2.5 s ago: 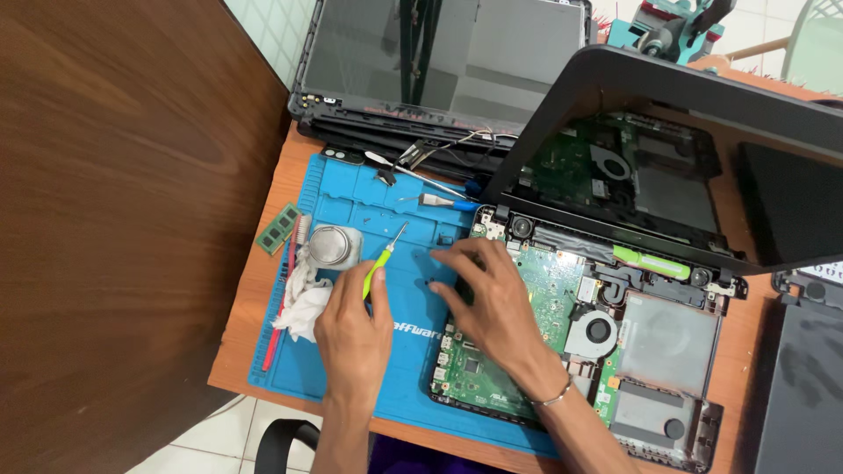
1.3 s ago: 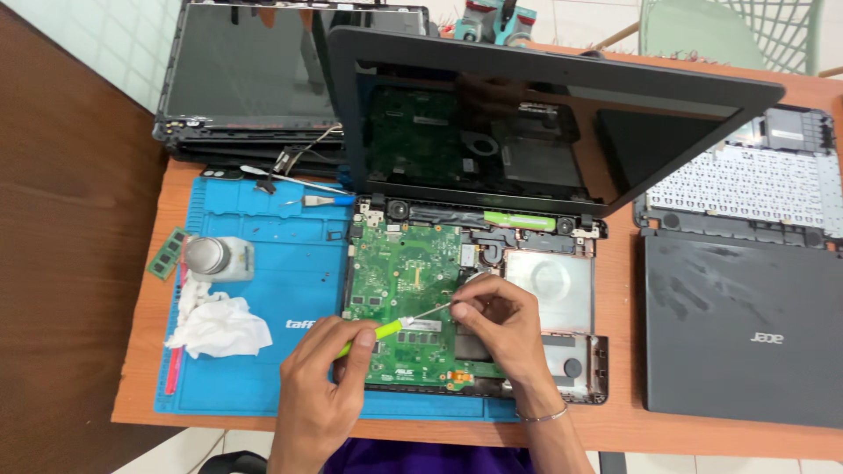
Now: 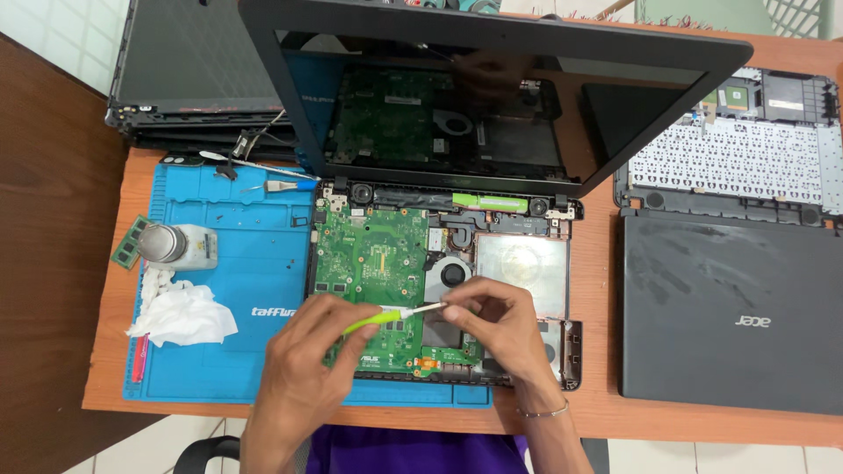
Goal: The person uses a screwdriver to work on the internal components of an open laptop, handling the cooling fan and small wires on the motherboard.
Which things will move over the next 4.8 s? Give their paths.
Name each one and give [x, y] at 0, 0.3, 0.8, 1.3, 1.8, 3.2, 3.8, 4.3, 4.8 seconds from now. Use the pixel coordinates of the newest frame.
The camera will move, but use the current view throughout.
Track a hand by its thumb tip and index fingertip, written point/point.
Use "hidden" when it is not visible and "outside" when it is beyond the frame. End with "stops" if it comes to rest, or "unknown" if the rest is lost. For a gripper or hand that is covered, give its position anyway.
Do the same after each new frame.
green-handled screwdriver: [391, 316] [370, 297] [365, 302] [381, 308] [390, 307] hidden hidden hidden hidden
left hand: [370, 330]/[372, 311] [352, 305]/[350, 297] [348, 311]/[343, 302] [360, 318]/[360, 305] [368, 324]/[372, 311] [417, 314]/[410, 304] [413, 317]/[403, 312] [400, 319]/[397, 307] [405, 321]/[398, 307]
right hand: [444, 313]/[443, 299] [441, 317]/[447, 258] [438, 310]/[436, 263] [442, 309]/[436, 263] [441, 309]/[437, 262] [446, 307]/[441, 261] [446, 306]/[445, 257] stops

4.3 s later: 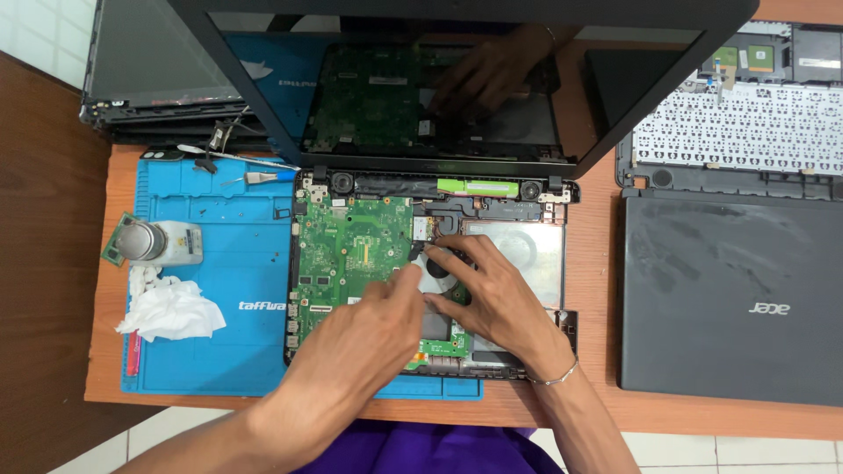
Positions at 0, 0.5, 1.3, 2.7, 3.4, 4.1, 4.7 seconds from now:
green-handled screwdriver: hidden hidden [407, 280] [381, 228] [396, 252] [420, 298] [419, 302]
left hand: [379, 316]/[377, 304] [385, 319]/[378, 305] [401, 288]/[405, 255] [366, 238]/[352, 241] [397, 262]/[397, 244] [402, 304]/[417, 260] [402, 310]/[416, 260]
right hand: [429, 302]/[429, 250] [431, 301]/[433, 247] [437, 305]/[444, 246] [433, 304]/[432, 246] [439, 303]/[451, 246] [462, 290]/[469, 259] [477, 287]/[475, 260]

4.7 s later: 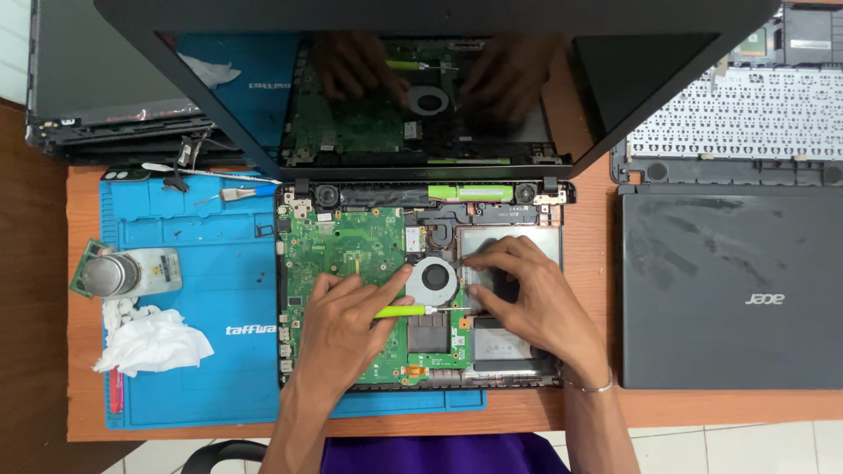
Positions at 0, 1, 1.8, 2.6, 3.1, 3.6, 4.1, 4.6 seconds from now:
green-handled screwdriver: [412, 311] [411, 307] [409, 306] [430, 309] [428, 312] [415, 304] [410, 300] [408, 300]
left hand: [395, 320]/[408, 267] [401, 309]/[411, 268] [393, 312]/[408, 267] [409, 317]/[427, 272] [409, 320]/[427, 271] [398, 305]/[414, 263] [393, 301]/[412, 260] [396, 296]/[410, 264]
right hand: [472, 292]/[469, 264] [471, 304]/[475, 284] [474, 300]/[477, 287] [465, 297]/[473, 287] [464, 298]/[463, 264] stops

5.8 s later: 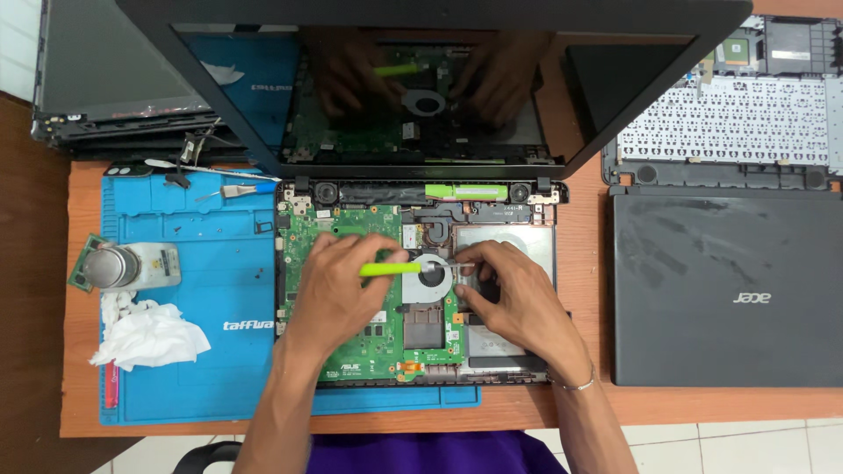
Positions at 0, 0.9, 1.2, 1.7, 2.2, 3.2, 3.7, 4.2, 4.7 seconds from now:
green-handled screwdriver: [407, 267] [426, 234] [416, 238] [418, 235] [386, 250] [318, 269] [231, 317] [217, 335] [206, 334]
left hand: [399, 262]/[396, 253] [415, 239]/[427, 230] [408, 237]/[422, 227] [402, 233]/[418, 223] [373, 259]/[363, 255] [303, 285]/[302, 269] [225, 333]/[224, 318] [212, 350]/[210, 333] [201, 349]/[199, 333]
right hand: [457, 294]/[460, 260] [458, 294]/[461, 273] [459, 290]/[462, 255] [434, 308]/[441, 252] [433, 311]/[444, 252] [431, 309]/[441, 250] [340, 320]/[325, 278] [268, 337]/[261, 296] [303, 328]/[286, 284]

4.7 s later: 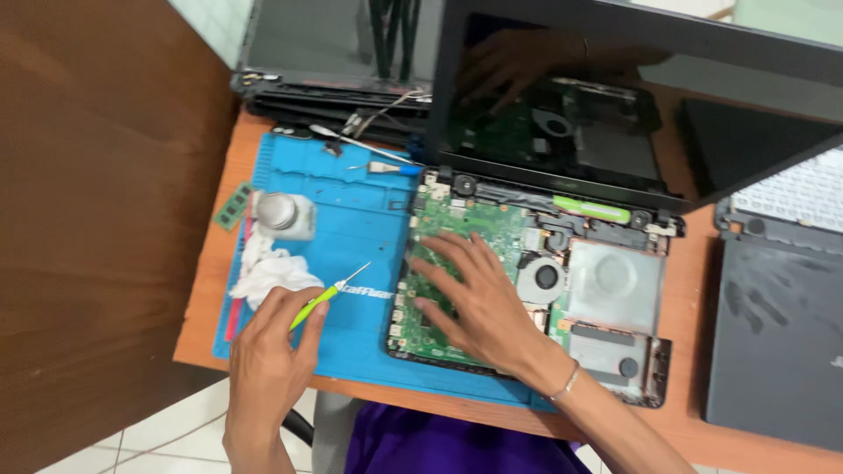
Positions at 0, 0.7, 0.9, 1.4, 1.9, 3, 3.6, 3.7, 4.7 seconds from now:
green-handled screwdriver: [327, 294] [487, 277] [500, 268] [515, 244] hidden [540, 242] [556, 249] stops
left hand: [322, 306]/[319, 292] [480, 288]/[478, 274] [492, 280]/[489, 267] [507, 258]/[527, 244] [544, 250]/[538, 247] [524, 233]/[532, 230] [540, 244]/[552, 239] stops
right hand: [419, 305]/[412, 261] [555, 273]/[559, 254] [544, 289]/[554, 263] [540, 299]/[552, 271] [543, 298]/[560, 268] stops

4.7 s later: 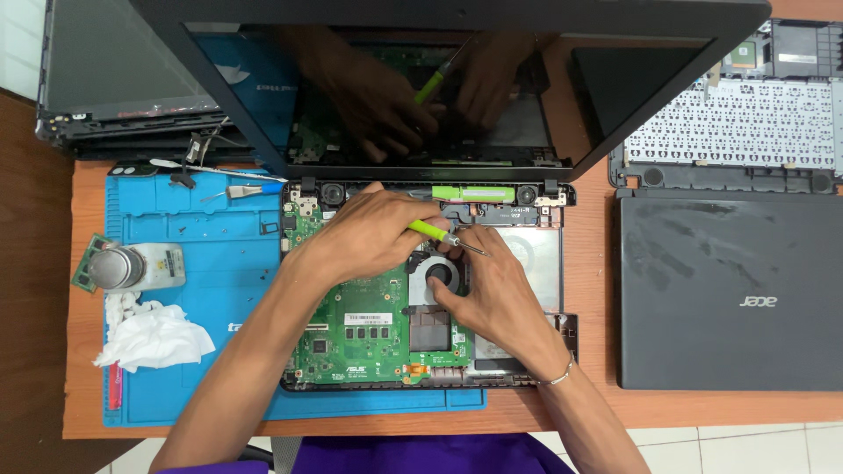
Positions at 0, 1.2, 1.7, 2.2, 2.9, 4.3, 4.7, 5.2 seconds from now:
green-handled screwdriver: [439, 234] [404, 237] [398, 228] [354, 275] [362, 305] stops
left hand: [424, 233]/[435, 229] [429, 225]/[395, 242] [430, 215]/[408, 234] [381, 248]/[381, 248] [386, 268]/[390, 264] [382, 265]/[388, 250] stops
right hand: [433, 283]/[449, 251] [428, 284]/[440, 258] [428, 282]/[440, 252] [435, 250]/[439, 233] [434, 232]/[439, 232] [428, 252]/[422, 226] [434, 247]/[430, 232] [419, 243]/[430, 235]

